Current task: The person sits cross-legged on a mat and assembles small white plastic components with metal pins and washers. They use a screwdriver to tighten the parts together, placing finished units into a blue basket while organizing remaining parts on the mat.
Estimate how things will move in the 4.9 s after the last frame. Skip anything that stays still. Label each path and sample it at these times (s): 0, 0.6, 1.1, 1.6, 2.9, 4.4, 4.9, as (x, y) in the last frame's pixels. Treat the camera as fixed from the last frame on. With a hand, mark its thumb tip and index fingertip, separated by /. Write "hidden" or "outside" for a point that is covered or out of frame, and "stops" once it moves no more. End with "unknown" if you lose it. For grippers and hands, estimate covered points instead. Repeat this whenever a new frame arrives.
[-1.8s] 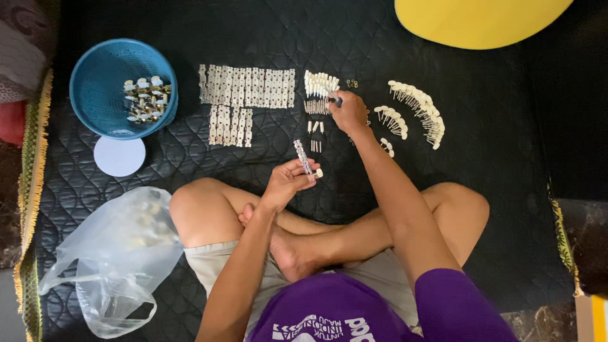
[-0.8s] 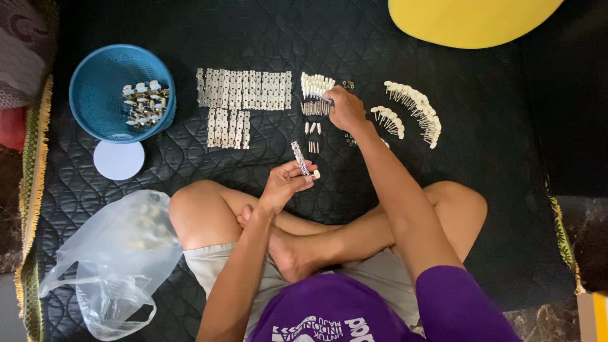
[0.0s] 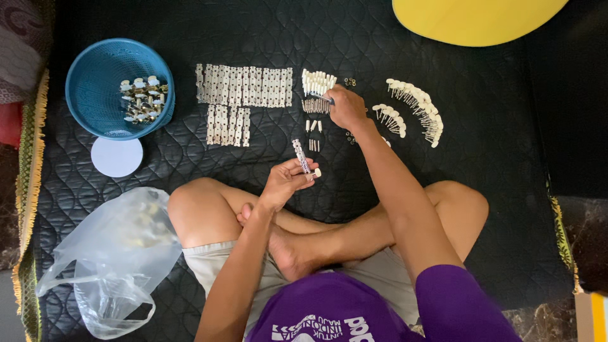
black-handled screwdriver: hidden (329, 167) (324, 180) (322, 188) (440, 137) (322, 178) (317, 183)
metal guitar tuner plate: (301, 158) (304, 160) (306, 170) (303, 177) (298, 173) (299, 168) (289, 157)
white-headed tuning peg: (316, 173) (318, 175) (318, 183) (313, 190) (440, 145) (432, 147) (432, 147)
left hand: (313, 177)/(313, 161) (317, 182)/(315, 161) (320, 191)/(320, 173) (312, 183)/(315, 177) (308, 176)/(307, 172) (307, 179)/(308, 166) (294, 166)/(292, 161)
right hand: (333, 104)/(327, 98) (320, 177)/(319, 169) (322, 185)/(323, 179) (322, 190)/(318, 187) (438, 143)/(443, 132) (314, 187)/(317, 182) (308, 188)/(311, 179)

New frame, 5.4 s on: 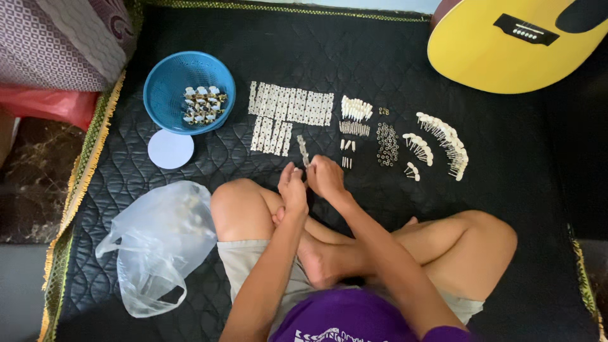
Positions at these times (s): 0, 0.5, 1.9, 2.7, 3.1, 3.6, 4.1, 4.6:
metal guitar tuner plate: (303, 151) (293, 142) hidden (293, 141) stops
metal guitar tuner plate with white pegs: hidden hidden (201, 95) (175, 59) (299, 150) (324, 175) stops
white-headed tuning peg: hidden hidden hidden (168, 41) (296, 134) (320, 161) (314, 157) (321, 157)
left hand: (298, 170)/(292, 163) (281, 166)/(282, 165) (296, 161)/(302, 160) (293, 158)/(295, 154) (303, 154)/(312, 157) (313, 160)/(323, 154) (303, 161)/(313, 154) (309, 163)/(317, 151)
right hand: (311, 167)/(315, 172) (293, 155)/(297, 158) (200, 93)/(201, 89) (177, 55)/(183, 58) (294, 143)/(293, 143) (324, 171)/(320, 168) (363, 210)/(367, 206) (359, 217)/(365, 210)

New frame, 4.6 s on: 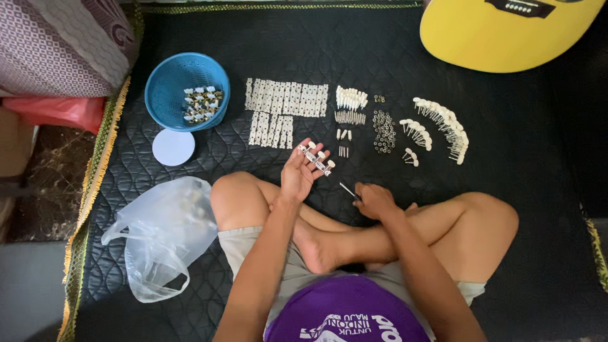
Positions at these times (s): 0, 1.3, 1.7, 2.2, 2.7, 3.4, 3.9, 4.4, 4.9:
black-handled screwdriver: (353, 195) (361, 165) (353, 171) (352, 174) (348, 179) (354, 178) stops
metal guitar tuner plate with white pegs: (314, 160) (324, 165) (328, 167) (332, 166) stops
white-headed tuning peg: (312, 145) (329, 150) (335, 157) (339, 159) hidden hidden hidden hidden hidden
left hand: (301, 151)/(308, 140) (321, 155)/(323, 143) (332, 161)/(331, 151) (336, 164)/(336, 154) (335, 167)/(336, 156) (337, 170)/(336, 161) stops
right hand: (355, 204)/(361, 197) (362, 169)/(362, 162) (355, 176)/(356, 169) (354, 176)/(354, 171) (350, 183)/(346, 180) (353, 181)/(357, 172) (362, 179)/(359, 179) (354, 182)/(358, 171) (364, 174)/(362, 182)

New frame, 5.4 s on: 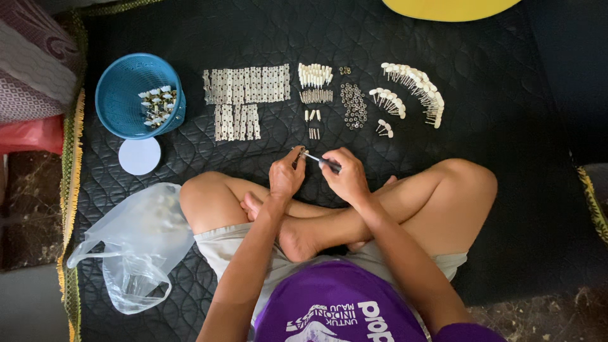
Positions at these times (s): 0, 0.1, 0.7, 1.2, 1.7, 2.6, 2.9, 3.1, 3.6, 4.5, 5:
metal guitar tuner plate with white pegs: (300, 156) (300, 156) (300, 157) (300, 157) (300, 156) (300, 155) (299, 155) (299, 156) (299, 156) (304, 167) (307, 175)
left hand: (305, 157)/(302, 148) (303, 157)/(302, 146) (304, 157)/(302, 147) (304, 156)/(302, 147) (304, 156)/(302, 147) (305, 156)/(302, 147) (304, 156)/(301, 145) (305, 156)/(302, 147) (306, 155)/(302, 147) (310, 155)/(309, 147) (320, 163)/(320, 154)

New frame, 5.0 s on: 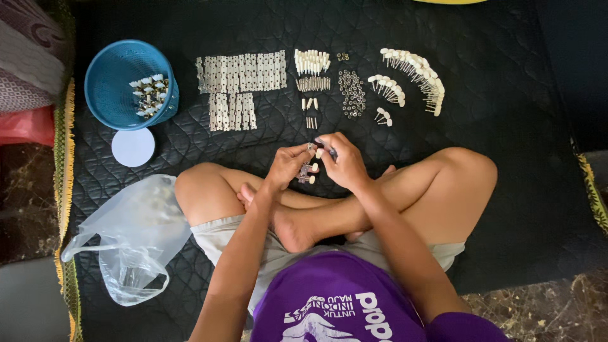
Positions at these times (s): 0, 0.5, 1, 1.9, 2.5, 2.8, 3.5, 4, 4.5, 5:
black-handled screwdriver: (329, 149) (324, 155) (335, 131) (350, 119) (338, 133) (332, 142) (335, 138) (335, 101) (325, 62) (325, 67)
metal guitar tuner plate with white pegs: (305, 165) (309, 173) (309, 172) (290, 163) (304, 167) (302, 166) (300, 164) (291, 145) (291, 136) (291, 134)
white-headed tuning peg: (316, 153) (322, 164) (322, 163) (291, 152) (313, 161) (311, 161) (310, 157) (300, 134) (299, 124) (299, 123)
left hand: (318, 153)/(318, 144) (320, 162)/(323, 156) (320, 163)/(322, 155) (288, 155)/(295, 146) (310, 161)/(317, 153) (309, 161)/(315, 152) (307, 158)/(312, 150) (296, 135)/(300, 128) (294, 124)/(298, 119) (295, 123)/(299, 118)
right hand: (321, 150)/(319, 141) (317, 155)/(313, 152) (331, 135)/(328, 133) (335, 123)/(333, 126) (322, 131)/(319, 130) (315, 137)/(317, 132) (316, 134)/(317, 128) (322, 102)/(329, 102) (319, 74)/(317, 70) (316, 75)/(317, 72)

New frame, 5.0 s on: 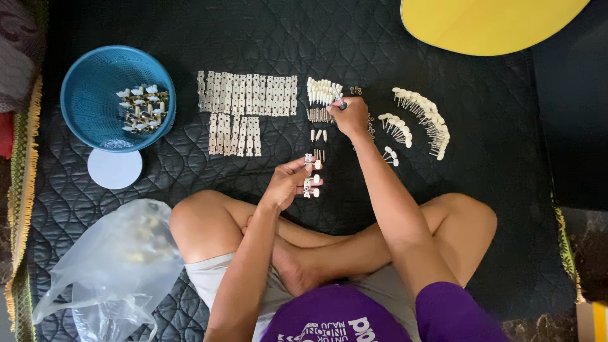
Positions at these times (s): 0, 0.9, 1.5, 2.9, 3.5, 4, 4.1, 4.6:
black-handled screwdriver: (340, 102) (355, 174) (355, 174) (457, 154) (454, 152) (343, 185) (328, 194) (325, 197)
metal guitar tuner plate with white pegs: (308, 176) (307, 166) (317, 183) (309, 177) (306, 175) (297, 170) (294, 171) (300, 171)
white-headed tuning peg: (317, 164) (317, 155) (331, 175) (450, 166) (446, 168) (453, 186) stops
left hand: (314, 166)/(316, 158) (315, 175)/(313, 157) (321, 194)/(324, 179) (313, 187)/(316, 171) (312, 188)/(310, 166) (303, 178)/(302, 166) (299, 178)/(298, 166) (306, 179)/(303, 163)
right hand: (330, 108)/(331, 105) (347, 186)/(348, 175) (342, 179)/(342, 170) (452, 163)/(451, 160) (451, 156)/(457, 148) (350, 197)/(347, 183) (332, 203)/(333, 189) (326, 202)/(327, 193)

